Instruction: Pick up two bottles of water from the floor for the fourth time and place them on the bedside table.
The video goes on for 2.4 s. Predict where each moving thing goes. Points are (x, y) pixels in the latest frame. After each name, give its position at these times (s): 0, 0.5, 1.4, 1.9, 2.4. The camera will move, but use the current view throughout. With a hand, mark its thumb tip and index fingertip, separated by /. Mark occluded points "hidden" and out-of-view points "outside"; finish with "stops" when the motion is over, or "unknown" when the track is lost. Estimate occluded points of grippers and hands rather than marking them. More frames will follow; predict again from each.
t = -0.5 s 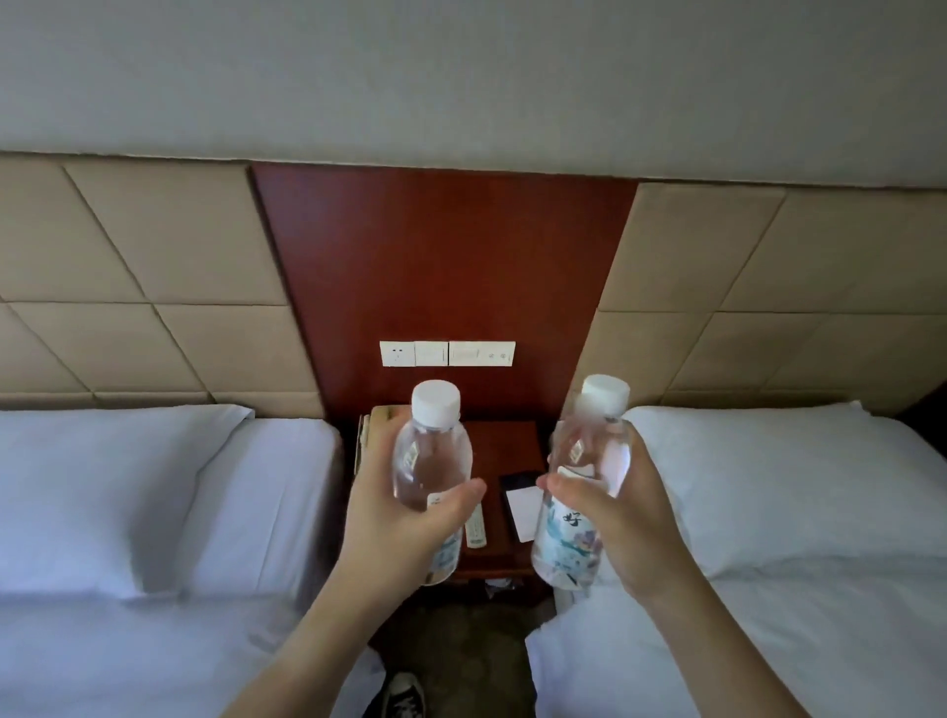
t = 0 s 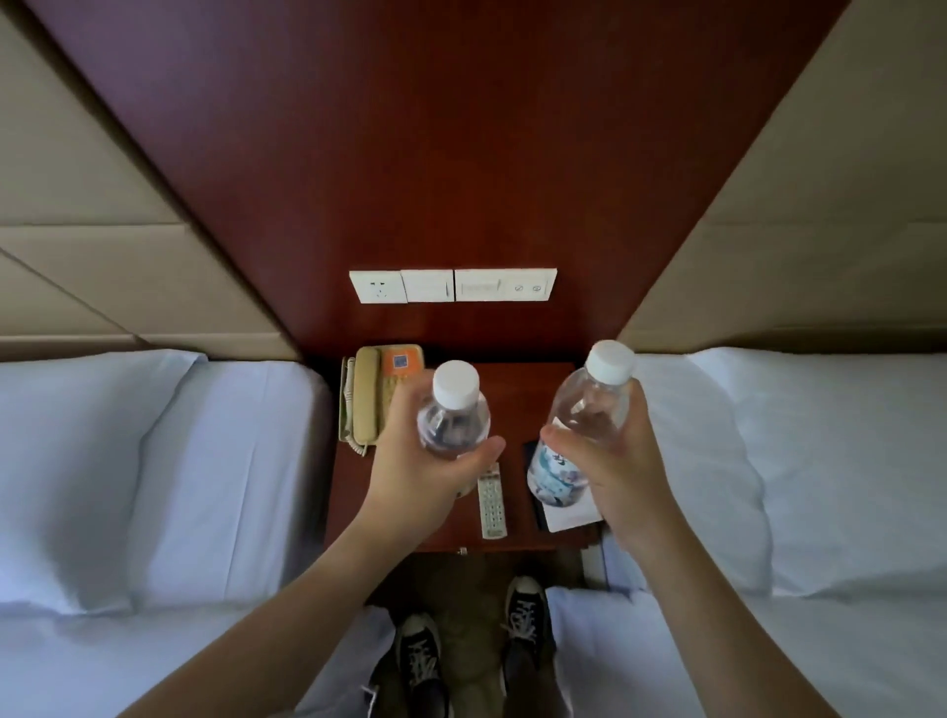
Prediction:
clear water bottle with white cap: (453, 425) (483, 383) (479, 390) (481, 364) (480, 355)
clear water bottle with white cap: (580, 425) (536, 382) (526, 396) (523, 361) (522, 355)
left hand: (496, 444)/(460, 385) (504, 394)/(480, 361) (488, 410)/(477, 383) (485, 393)/(481, 362) (483, 386)/(481, 359)
right hand: (546, 440)/(569, 401) (514, 396)/(531, 364) (507, 416)/(515, 387) (505, 389)/(510, 364) (506, 384)/(508, 359)

